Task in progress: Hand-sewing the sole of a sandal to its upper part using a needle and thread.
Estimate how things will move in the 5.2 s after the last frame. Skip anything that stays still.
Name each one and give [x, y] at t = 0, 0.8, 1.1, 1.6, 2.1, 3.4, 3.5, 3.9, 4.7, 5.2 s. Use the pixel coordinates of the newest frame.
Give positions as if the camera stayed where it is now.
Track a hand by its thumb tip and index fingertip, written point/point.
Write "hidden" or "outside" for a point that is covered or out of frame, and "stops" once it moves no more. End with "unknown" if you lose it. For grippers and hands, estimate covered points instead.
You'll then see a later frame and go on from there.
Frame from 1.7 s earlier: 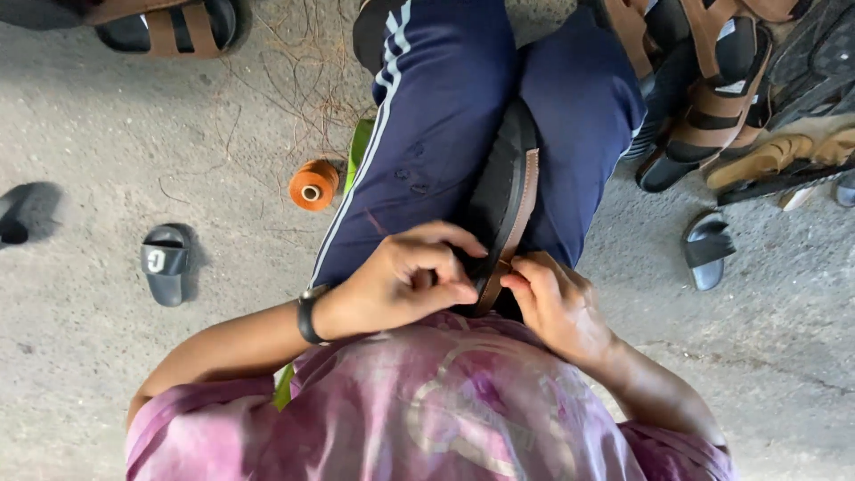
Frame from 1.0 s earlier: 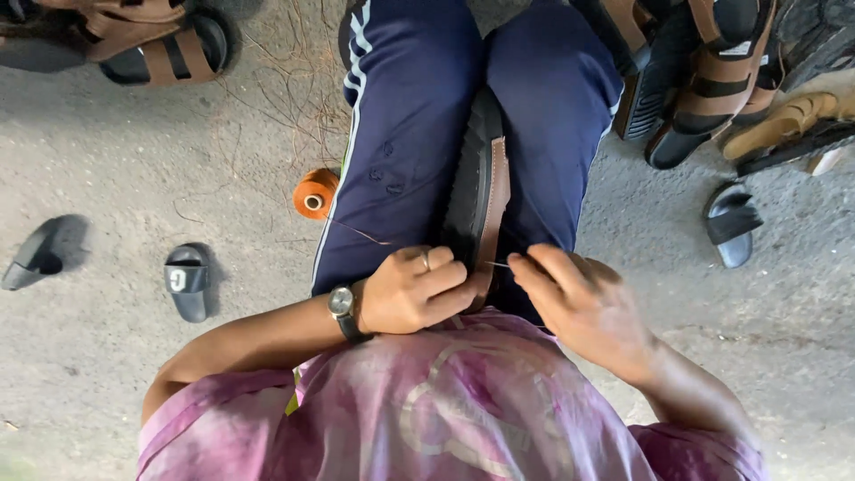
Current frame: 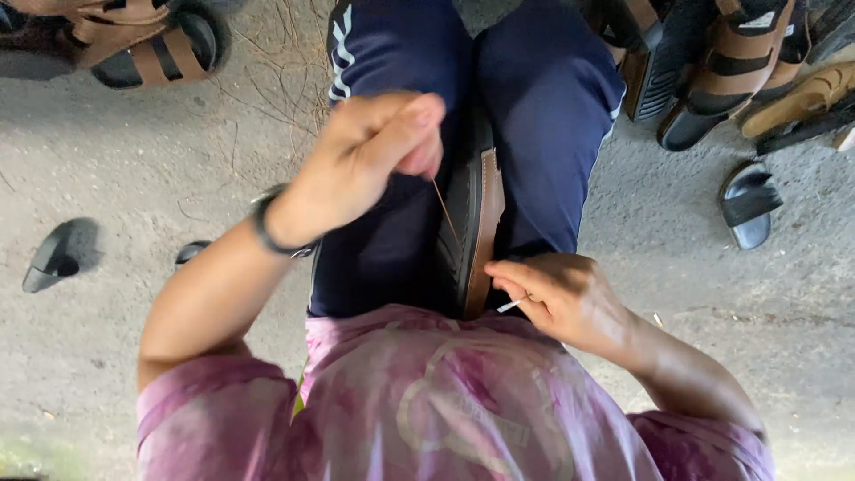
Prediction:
sewing awl needle: [516, 303] [490, 268] [493, 271] [508, 298] [542, 293] hidden hidden [493, 263] [503, 297] [526, 313]
orange sewing thread: [445, 207] [360, 221] [452, 269] [373, 256] [541, 247] [364, 225] [363, 224] [365, 235] [368, 256] [486, 283]
left hand: [436, 101]/[412, 161] [467, 281]/[457, 233] [449, 279]/[453, 270] [481, 295]/[479, 296] [472, 305]/[447, 259] [477, 291]/[474, 220] [474, 283]/[474, 219] [458, 303]/[428, 303] [481, 305]/[472, 302] [455, 277]/[473, 293]
right hand: [506, 282]/[494, 268] [499, 274]/[490, 257] [494, 281]/[495, 263] [541, 302]/[513, 295] [589, 306]/[585, 246] [537, 276]/[500, 258] [528, 275]/[497, 255] [493, 275]/[494, 256] [562, 304]/[543, 284] [511, 304]/[506, 275]

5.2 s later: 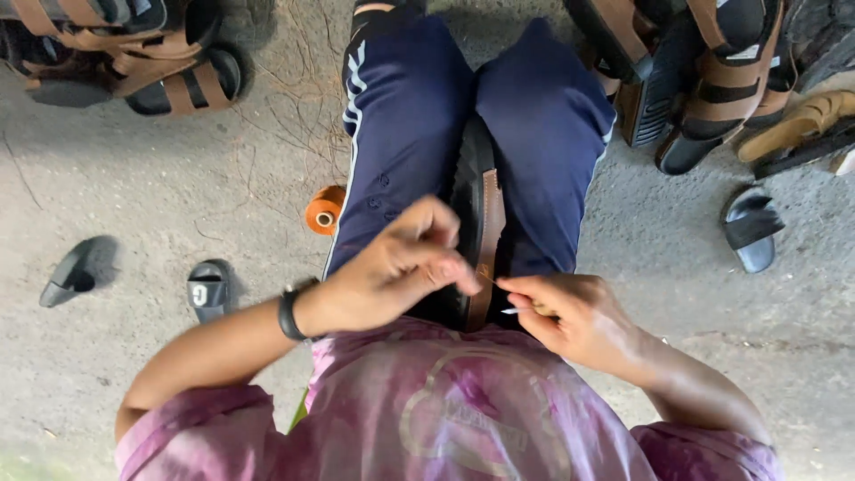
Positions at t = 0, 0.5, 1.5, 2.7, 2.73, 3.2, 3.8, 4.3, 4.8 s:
sewing awl needle: [526, 310] [505, 259] [499, 254] [522, 267] [520, 268] [501, 270] [534, 302] [508, 250] [504, 254]
orange sewing thread: [486, 278] [434, 201] [342, 257] [387, 238] [386, 239] [382, 244] [496, 269] [431, 162] [385, 175]
left hand: [456, 267]/[474, 286] [411, 119]/[400, 109] [447, 269]/[463, 271] [496, 283]/[476, 290] [492, 280]/[474, 291] [485, 275]/[469, 293] [457, 259]/[480, 269] [392, 42]/[388, 68] [474, 262]/[471, 210]
right hand: [511, 301]/[506, 273] [538, 253]/[503, 245] [502, 268]/[507, 249] [550, 273]/[535, 267] [548, 274]/[531, 266] [540, 273]/[517, 262] [521, 290]/[511, 268] [522, 267]/[514, 237] [543, 249]/[499, 228]

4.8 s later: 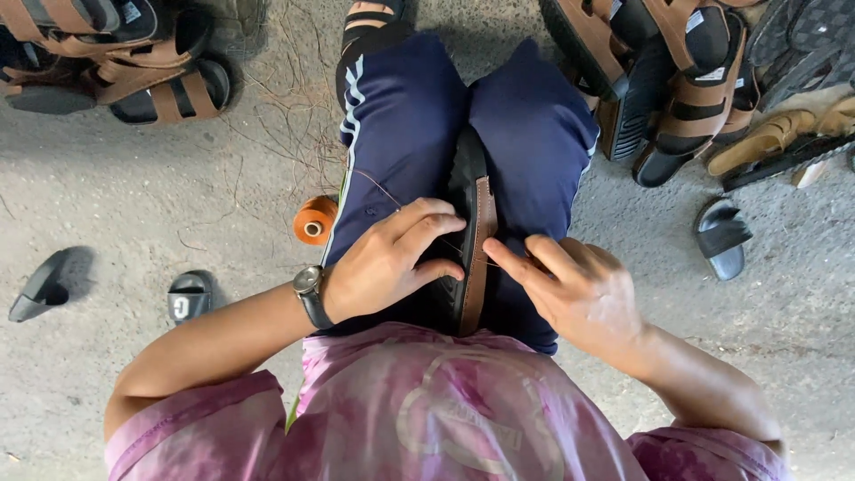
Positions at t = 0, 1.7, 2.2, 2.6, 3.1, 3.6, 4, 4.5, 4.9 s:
black-soled sandal with brown straps: [470, 230] [459, 230] [471, 219] [471, 219] [468, 221] [473, 219] [475, 216] [474, 211] [468, 215]
sewing awl needle: [494, 265] hidden [547, 300] [540, 264] [518, 255] [499, 247] [485, 241] [490, 252] [494, 261]
orange sewing thread: [381, 188] [539, 237] [495, 266] [453, 168] [371, 176] [374, 176] [339, 225] [350, 238] [368, 227]
left hand: [466, 273]/[463, 222] [452, 285]/[454, 288] [458, 231]/[481, 254] [455, 28]/[439, 102] [466, 261]/[460, 199] [471, 259]/[463, 203] [448, 262]/[425, 263] [470, 253]/[463, 242] [474, 274]/[459, 291]
right hand: [532, 260]/[490, 239] [738, 258]/[746, 254] [522, 290]/[509, 277] [505, 256]/[491, 237] [528, 242]/[486, 224] [523, 248]/[491, 230] [489, 260]/[499, 234] [548, 263]/[514, 238] [529, 271]/[512, 256]

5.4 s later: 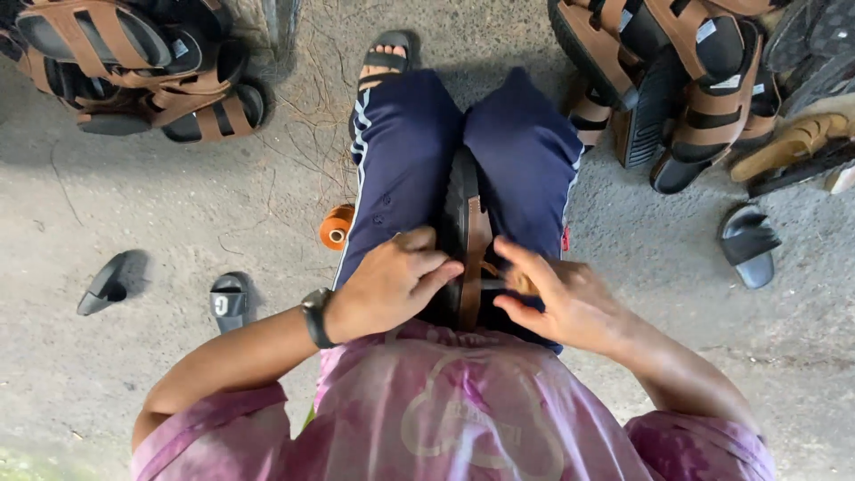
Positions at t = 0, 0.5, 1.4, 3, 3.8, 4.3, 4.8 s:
black-soled sandal with brown straps: [468, 237] [466, 214] [466, 217] [465, 215] [460, 196] [462, 203] [463, 203]
sewing awl needle: [505, 283] [498, 260] hidden [511, 263] [510, 216] [487, 219] [466, 223]
orange sewing thread: [489, 269] [436, 167] [371, 187] [481, 252] [426, 187] [377, 175] [453, 224]
left hand: [456, 264]/[441, 272] [418, 74]/[408, 120] [467, 252]/[457, 197] [454, 238]/[438, 247] [446, 198]/[443, 155] [472, 232]/[461, 185] [446, 235]/[442, 207]
right hand: [501, 300]/[501, 250] [502, 241]/[486, 232] [494, 243]/[479, 224] [500, 284]/[503, 227] [521, 216]/[481, 207] [501, 224]/[484, 208] [493, 232]/[485, 210]

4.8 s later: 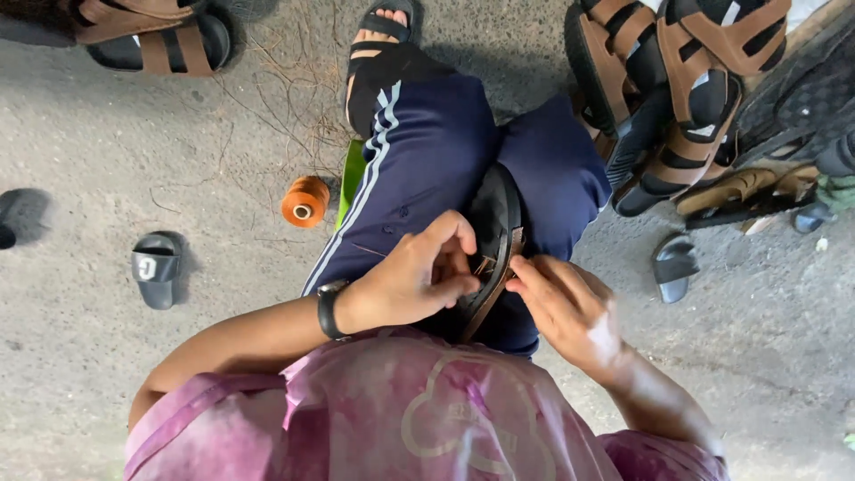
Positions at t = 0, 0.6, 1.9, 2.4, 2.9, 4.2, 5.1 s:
sewing awl needle: [489, 265] [507, 296] [554, 263] [523, 260] [492, 256] hidden [548, 242]
orange sewing thread: [478, 266] [403, 241] [417, 200] [396, 202] [481, 262] [577, 236] [504, 237]
left hand: [467, 275]/[470, 248] [497, 303]/[490, 304] [497, 285]/[502, 233] [500, 285]/[488, 240] [478, 277]/[474, 244] [511, 313]/[496, 278] [481, 186]/[497, 149]
right hand: [515, 277]/[514, 257] [551, 312]/[537, 293] [561, 274]/[522, 257] [518, 271]/[508, 253] [521, 272]/[515, 252] [539, 304]/[533, 269] [554, 267]/[522, 246]

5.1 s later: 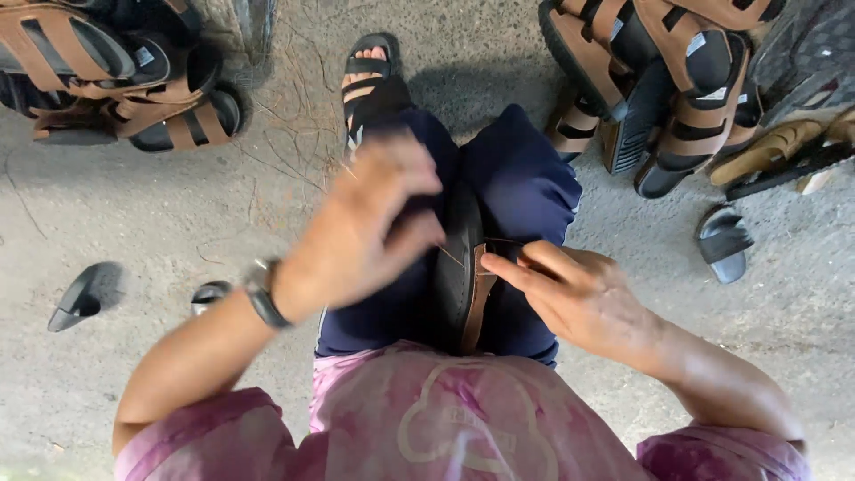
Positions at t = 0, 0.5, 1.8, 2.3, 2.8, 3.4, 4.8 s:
black-soled sandal with brown straps: [464, 267] [466, 265] hidden hidden [458, 316] [429, 318] [423, 371]
sewing awl needle: [514, 253] [521, 256] hidden hidden hidden [448, 369] [496, 386]
orange sewing thread: [452, 257] [368, 232] hidden hidden [504, 347] [475, 352] [443, 382]
left hand: [425, 213]/[427, 178] [471, 293]/[459, 240] unknown
right hand: [526, 276]/[487, 260] [534, 269]/[486, 259] [344, 394]/[328, 379] [353, 394]/[337, 380] [501, 388]/[472, 382] [472, 379]/[457, 367] [471, 367]/[455, 363]

